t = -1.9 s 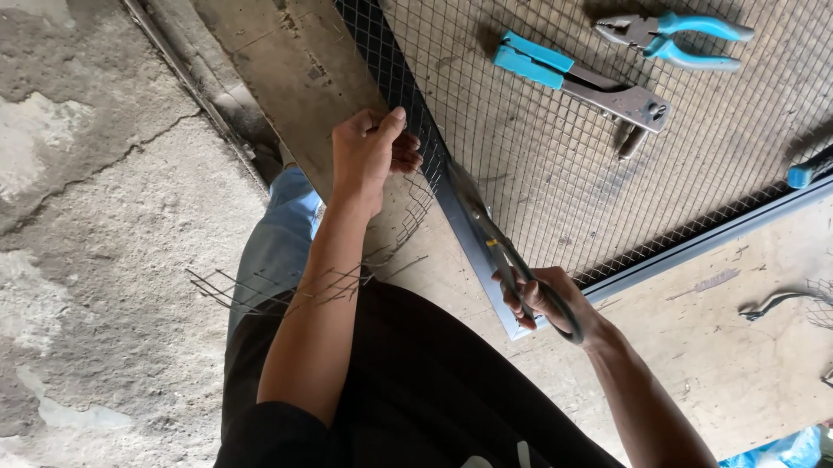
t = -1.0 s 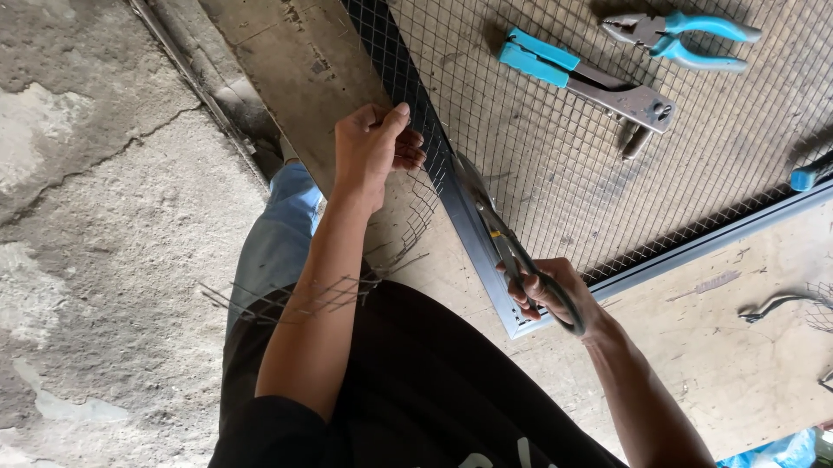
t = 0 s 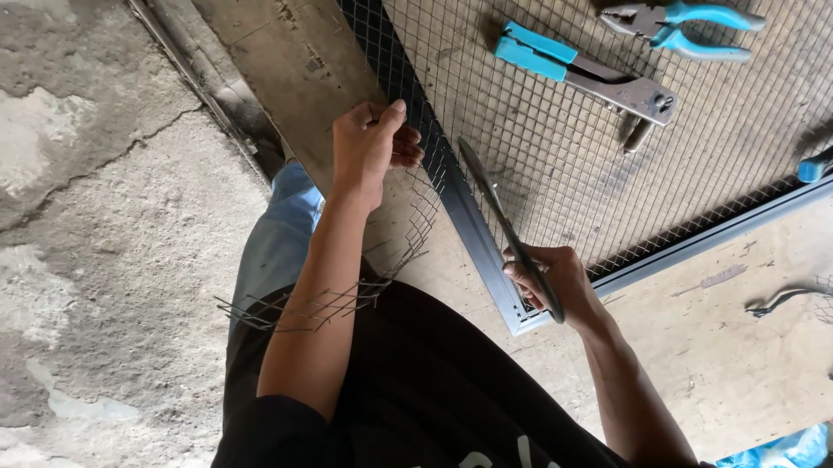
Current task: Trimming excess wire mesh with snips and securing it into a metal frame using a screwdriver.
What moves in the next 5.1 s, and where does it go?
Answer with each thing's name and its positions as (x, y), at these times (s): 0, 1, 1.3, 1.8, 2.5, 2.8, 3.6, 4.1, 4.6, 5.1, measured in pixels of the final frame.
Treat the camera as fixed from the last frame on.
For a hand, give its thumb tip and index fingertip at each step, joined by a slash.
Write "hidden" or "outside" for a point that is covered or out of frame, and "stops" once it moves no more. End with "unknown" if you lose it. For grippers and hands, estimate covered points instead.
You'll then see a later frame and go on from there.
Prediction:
black-handled tin snips: (508, 227) (477, 156) (475, 161) (483, 182) (479, 170) (468, 156) (456, 148) (450, 140) (479, 106) (466, 142)
strip of wire mesh: (394, 264) (409, 272) (436, 278) (410, 273) (384, 238) (353, 219) (331, 212) (334, 209) (368, 235) (389, 222)
left hand: (401, 103)/(404, 117) (398, 103)/(405, 114) (397, 102)/(403, 113) (397, 102)/(400, 106) (401, 99)/(402, 100) (398, 99)/(404, 100) (405, 95)/(407, 99) (406, 94)/(407, 99) (385, 103)/(393, 107) (386, 81)/(379, 81)
right hand: (507, 267)/(504, 256) (481, 203)/(490, 223) (475, 203)/(476, 199) (501, 217)/(485, 246) (497, 206)/(485, 239) (488, 184)/(482, 223) (460, 177)/(467, 218) (443, 175)/(466, 210) (471, 146)/(485, 180) (480, 176)/(479, 214)

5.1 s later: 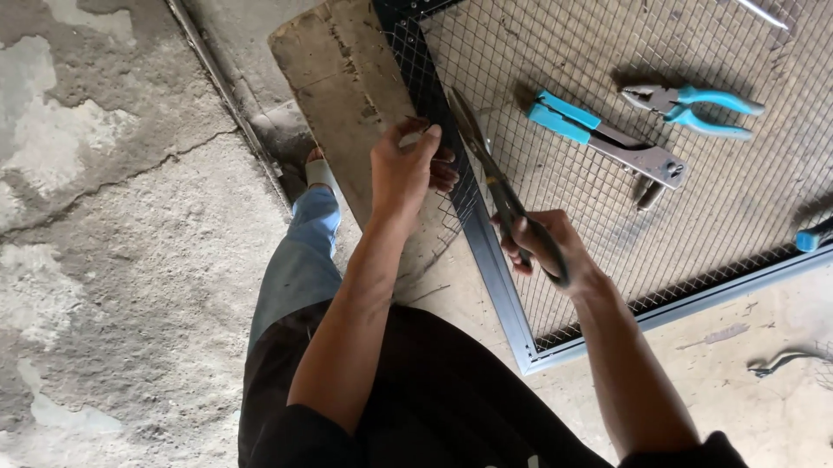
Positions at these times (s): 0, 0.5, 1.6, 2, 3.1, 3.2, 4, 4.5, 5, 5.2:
black-handled tin snips: (501, 189) (506, 187) (477, 162) (476, 150) (465, 120) (464, 116) (455, 117) (444, 119) (440, 116) (424, 173)
strip of wire mesh: (423, 254) (359, 209) (329, 192) (325, 193) (320, 219) (317, 213) (196, 361) (194, 381) (165, 339) (134, 307)
left hand: (435, 131)/(425, 128) (433, 125)/(430, 120) (431, 120)/(429, 115) (432, 120)/(431, 112) (425, 119)/(424, 111) (425, 117)/(425, 110) (269, 239)/(275, 230) (262, 253)/(269, 246) (243, 220)/(254, 215) (220, 191)/(231, 189)
right hand: (513, 220)/(506, 253) (521, 209)/(514, 258) (477, 192)/(489, 229) (469, 179)/(480, 220) (464, 151)/(467, 194) (461, 142)/(466, 191) (454, 135)/(449, 172) (449, 137)/(436, 168) (427, 140)/(437, 173) (396, 185)/(423, 210)

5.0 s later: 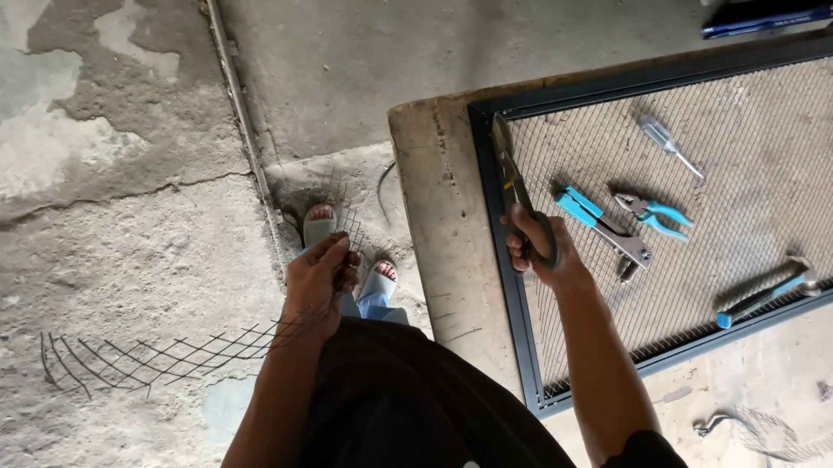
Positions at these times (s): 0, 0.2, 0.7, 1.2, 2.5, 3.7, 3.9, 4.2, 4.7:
black-handled tin snips: (515, 189) (498, 226) (427, 297) (511, 369) stops
strip of wire mesh: (245, 341) (221, 305) (300, 171) (447, 192) (369, 62) (454, 145) (439, 152) (454, 177) (432, 216)
left hand: (346, 240)/(348, 239) (328, 213)/(333, 214) (269, 71)/(238, 48) (422, 79)/(402, 20) (369, 51)/outside (430, 156)/(436, 65) (448, 171)/(444, 92) (441, 185)/(457, 165) (413, 243)/(434, 228)
right hand: (515, 202)/(503, 229) (481, 231)/(492, 255) (427, 343)/(449, 315) (464, 309)/(540, 283) (397, 131)/(410, 115) (531, 192)/(482, 177) (507, 178)/(461, 164) (479, 169)/(488, 167) (465, 197)/(449, 213)

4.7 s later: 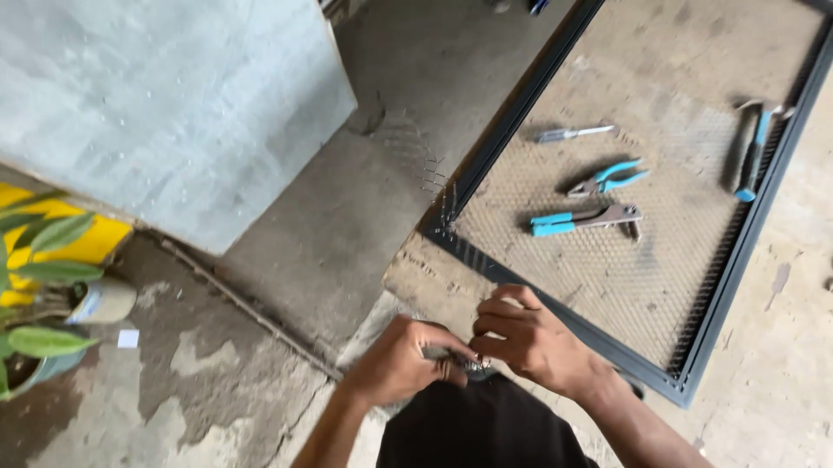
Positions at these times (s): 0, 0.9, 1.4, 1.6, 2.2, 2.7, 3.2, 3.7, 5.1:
strip of wire mesh: (469, 360) (510, 343) (513, 371) (502, 338) (529, 330) (543, 339) (377, 265) (189, 102) outside
left hand: (473, 384)/(477, 361) (501, 348)/(501, 338) (515, 375)/(517, 375) (487, 332)/(493, 303) (534, 341)/(527, 306) (562, 347)/(564, 332) (375, 258)/(390, 274) (203, 112)/(212, 131) outside
right hand: (475, 340)/(476, 350) (528, 317)/(536, 322) (529, 338)/(521, 354) (530, 329)/(521, 339) (538, 332)/(547, 312) (555, 329)/(547, 308) (378, 274)/(376, 219) (159, 72)/(179, 69) outside

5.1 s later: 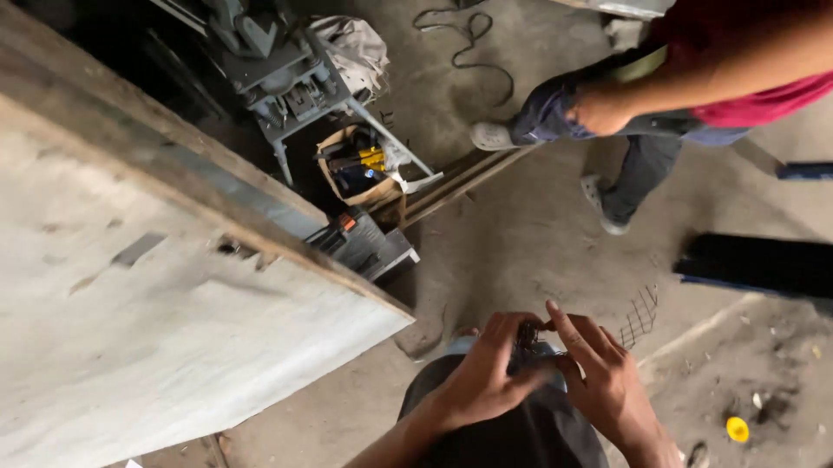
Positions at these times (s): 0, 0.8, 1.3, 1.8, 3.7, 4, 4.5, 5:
strip of wire mesh: (530, 334) (544, 113) (499, 103) hidden (486, 213) (476, 198) (473, 170) (509, 143)
small clear plastic container: hidden hidden hidden hidden (348, 193) (351, 197) (339, 172) (419, 101)
left hand: (551, 368)/(543, 325) (556, 114)/(540, 103) (507, 105)/(495, 93) (358, 194)/(349, 193) (360, 195)/(347, 191) (361, 198)/(357, 198) (351, 178)/(346, 174) (417, 123)/(421, 109)
right hand: (567, 354)/(552, 305) (555, 114)/(526, 98) (518, 109)/(495, 99) (488, 214)/(475, 207) (487, 216)/(482, 213) (477, 203)/(470, 197) (480, 177)/(465, 170) (511, 155)/(503, 139)

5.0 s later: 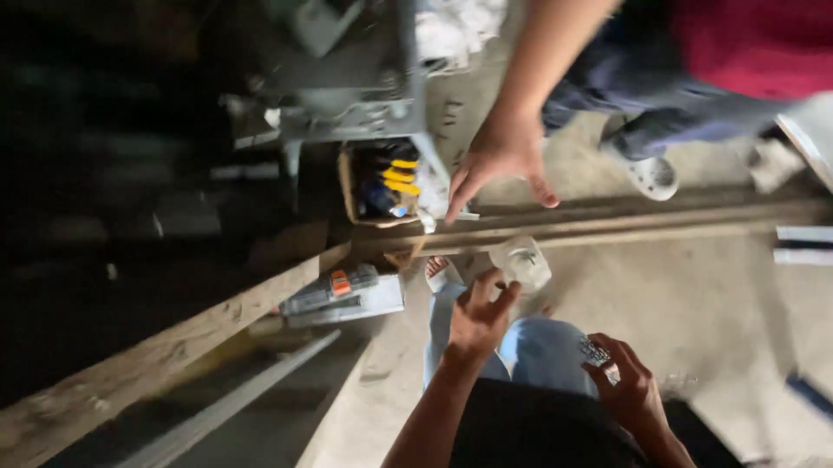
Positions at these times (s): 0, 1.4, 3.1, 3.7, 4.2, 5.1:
strip of wire mesh: (595, 351) outside (519, 442) outside outside outside
small clear plastic container: (521, 264) hidden hidden hidden hidden outside
cut plastic bottle with blue label: hidden hidden (375, 153) (521, 324) outside outside
left hand: (500, 289)/(517, 286) outside (380, 167)/(379, 163) (490, 347)/(507, 350) outside outside
right hand: (588, 366)/(591, 342) outside (508, 448)/(510, 433) outside outside outside

